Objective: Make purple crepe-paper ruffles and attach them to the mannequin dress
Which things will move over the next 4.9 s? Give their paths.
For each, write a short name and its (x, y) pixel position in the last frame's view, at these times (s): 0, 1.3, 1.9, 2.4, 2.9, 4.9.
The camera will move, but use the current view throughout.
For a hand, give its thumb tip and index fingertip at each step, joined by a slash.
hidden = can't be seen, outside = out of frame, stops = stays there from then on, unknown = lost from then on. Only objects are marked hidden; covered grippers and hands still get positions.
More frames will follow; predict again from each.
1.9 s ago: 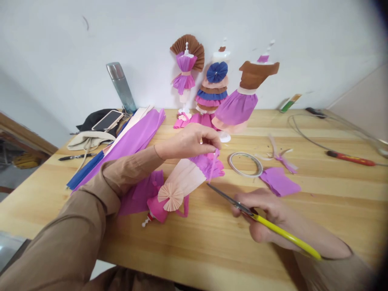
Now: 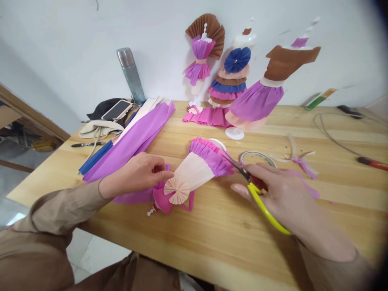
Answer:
scissors with yellow and red handles: (255, 190) (269, 175) (250, 160) (259, 158) hidden (253, 185)
left hand: (175, 172)/(162, 178) (221, 151)/(224, 149) (227, 148)/(218, 149) (232, 152)/(220, 147) (234, 151)/(215, 141) (229, 153)/(220, 145)
right hand: (231, 183)/(234, 171) (244, 165)/(247, 152) (226, 155)/(229, 146) (234, 153)/(239, 146) unknown

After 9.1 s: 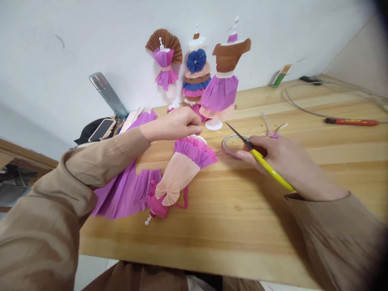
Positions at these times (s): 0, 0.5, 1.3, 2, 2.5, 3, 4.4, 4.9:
scissors with yellow and red handles: (257, 154) (249, 168) (277, 184) (247, 183) (223, 189) (206, 205) (177, 226) (179, 223)
mannequin in pink and peach dress with purple ruffle: (179, 171) (179, 174) (170, 148) (168, 124) stops
left hand: (198, 130)/(188, 135) (153, 219)/(143, 209) (111, 137)/(114, 143) (138, 63)/(157, 71) unknown
right hand: (232, 150)/(254, 158) (230, 154)/(241, 158) (232, 147)/(246, 155) (226, 155)/(233, 156) (220, 163)/(226, 162) (212, 177)/(215, 165) (200, 192)/(198, 184) (198, 193)/(199, 186)

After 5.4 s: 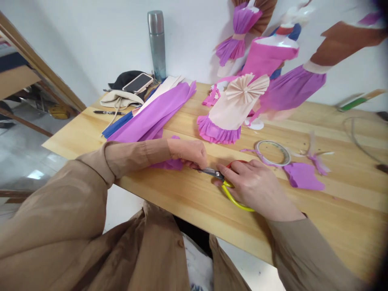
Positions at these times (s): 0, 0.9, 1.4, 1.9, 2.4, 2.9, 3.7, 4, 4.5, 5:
scissors with yellow and red handles: (227, 182) (226, 182) (230, 178) (223, 175) stops
left hand: (202, 169)/(196, 169) (191, 163)/(197, 171) (194, 149)/(195, 147) (227, 169)/(209, 175) (251, 172)/(226, 176) (259, 160)/(249, 183) (236, 200)/(211, 201) (207, 143)/(194, 153) (204, 139)/(203, 141) (206, 138)/(205, 135)
right hand: (217, 175)/(220, 172) (217, 175)/(218, 169) (226, 173)/(221, 161) (225, 167)/(224, 168) (232, 170)/(233, 169) (281, 162)/(274, 170) (305, 150)/(303, 152) (281, 133)/(278, 126) (291, 88)/(295, 92) (212, 146)/(206, 140)

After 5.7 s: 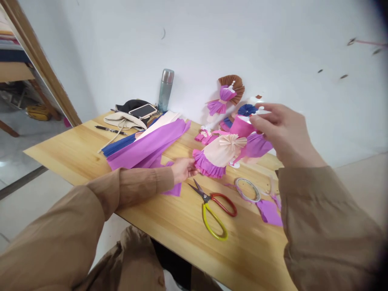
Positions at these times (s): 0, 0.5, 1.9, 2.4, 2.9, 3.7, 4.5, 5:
mannequin in pink and peach dress with purple ruffle: (226, 145) (222, 138) hidden hidden (209, 121) stops
thin purple paper strip: (240, 194) (240, 194) (240, 194) (240, 194) (240, 194) (240, 194) (236, 184) (236, 185)
left hand: (195, 160)/(197, 162) (192, 147)/(194, 155) (191, 145)/(192, 145) (185, 143)/(184, 140) (185, 142)/(184, 144) (234, 211)/(215, 213) (234, 216)/(220, 217) (243, 233)/(230, 229)
right hand: (249, 119)/(252, 110) (240, 112)/(247, 117) unknown

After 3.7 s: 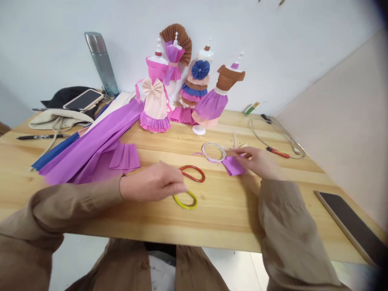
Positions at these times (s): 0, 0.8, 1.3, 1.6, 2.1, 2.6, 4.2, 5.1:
thin purple paper strip: (205, 156) (199, 153) (199, 154) (234, 147) (237, 150) (236, 150) hidden hidden
small purple crepe-paper piece: (233, 166) (233, 166) (233, 166) (233, 166) (233, 166) (233, 166) (219, 164) (197, 154)
roll of white tape: (213, 152) (213, 152) (213, 152) (213, 152) (217, 152) (215, 153) (189, 149) hidden
left hand: (187, 185)/(171, 194) (195, 187)/(185, 192) (206, 197)/(195, 198) (207, 201)/(198, 201) (207, 155)/(209, 159) (211, 160)/(213, 165) (182, 155)/(188, 150) (189, 155)/(188, 150)
right hand: (236, 156)/(232, 153) (206, 153)/(204, 153) (208, 154)/(206, 151) (238, 139)/(236, 142) (244, 150)/(239, 151) (237, 159)/(238, 159) (235, 162)/(235, 161) (217, 158)/(218, 159)

